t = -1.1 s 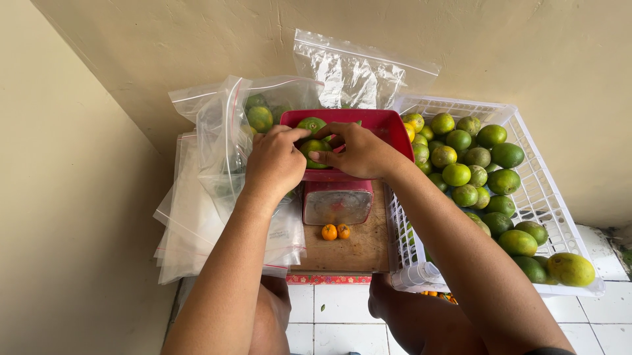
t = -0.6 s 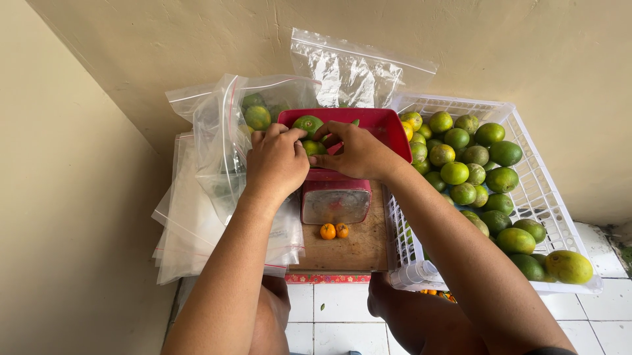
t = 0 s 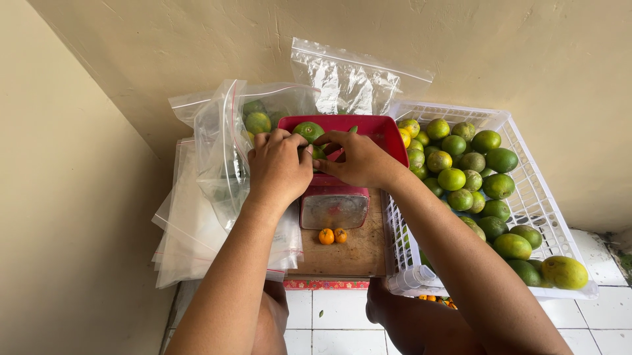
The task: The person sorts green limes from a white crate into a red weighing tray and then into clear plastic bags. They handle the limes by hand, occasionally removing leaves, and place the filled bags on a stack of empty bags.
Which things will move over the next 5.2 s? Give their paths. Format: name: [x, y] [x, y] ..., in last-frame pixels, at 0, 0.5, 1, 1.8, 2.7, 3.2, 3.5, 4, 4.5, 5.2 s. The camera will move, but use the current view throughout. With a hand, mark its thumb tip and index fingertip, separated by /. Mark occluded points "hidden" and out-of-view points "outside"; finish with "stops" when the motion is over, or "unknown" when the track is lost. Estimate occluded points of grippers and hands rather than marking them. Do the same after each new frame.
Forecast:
small yellow-green lime: [451, 179] [451, 179] [451, 179] [451, 179] hidden hidden hidden [454, 186] [468, 151] [452, 145]
medium dark green lime: [499, 186] [499, 186] [499, 186] [499, 186] [495, 183] [477, 179] [470, 175] [478, 174] [481, 165] [478, 160]
left hand: [308, 153]/[305, 148] [393, 142]/[392, 128] [436, 201]/[451, 176] [427, 179]/[436, 151] [453, 195]/[453, 175] [427, 199]/[439, 177] [445, 193]/[441, 180] [453, 203]/[447, 181] [465, 143]/[462, 141] [456, 158]/[449, 135]
right hand: [314, 163]/[315, 143] [432, 105]/[429, 99] [459, 172]/[455, 157] [452, 178]/[456, 170] [483, 178]/[505, 177] [462, 174]/[475, 174] [463, 155]/[466, 164] [498, 154]/[485, 163] [494, 150]/[489, 154] [452, 163]/[478, 146]

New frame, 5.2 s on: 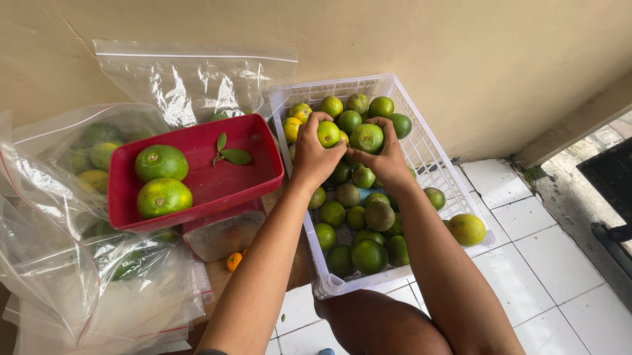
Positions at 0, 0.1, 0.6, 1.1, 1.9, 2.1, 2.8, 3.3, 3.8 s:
left hand: [343, 143]/[330, 119] [340, 146]/[329, 118] [341, 145]/[336, 110] [340, 149]/[336, 120] [314, 118]/[323, 114] [313, 114]/[328, 112] [343, 146]/[325, 120] [353, 151]/[345, 117] [355, 142]/[339, 125]
right hand: [340, 150]/[363, 123] [341, 154]/[364, 124] [343, 156]/[361, 124] [343, 151]/[367, 128] [350, 155]/[363, 124] [345, 145]/[360, 136] [381, 122]/[376, 128] [398, 121]/[376, 122] [395, 120]/[372, 125]

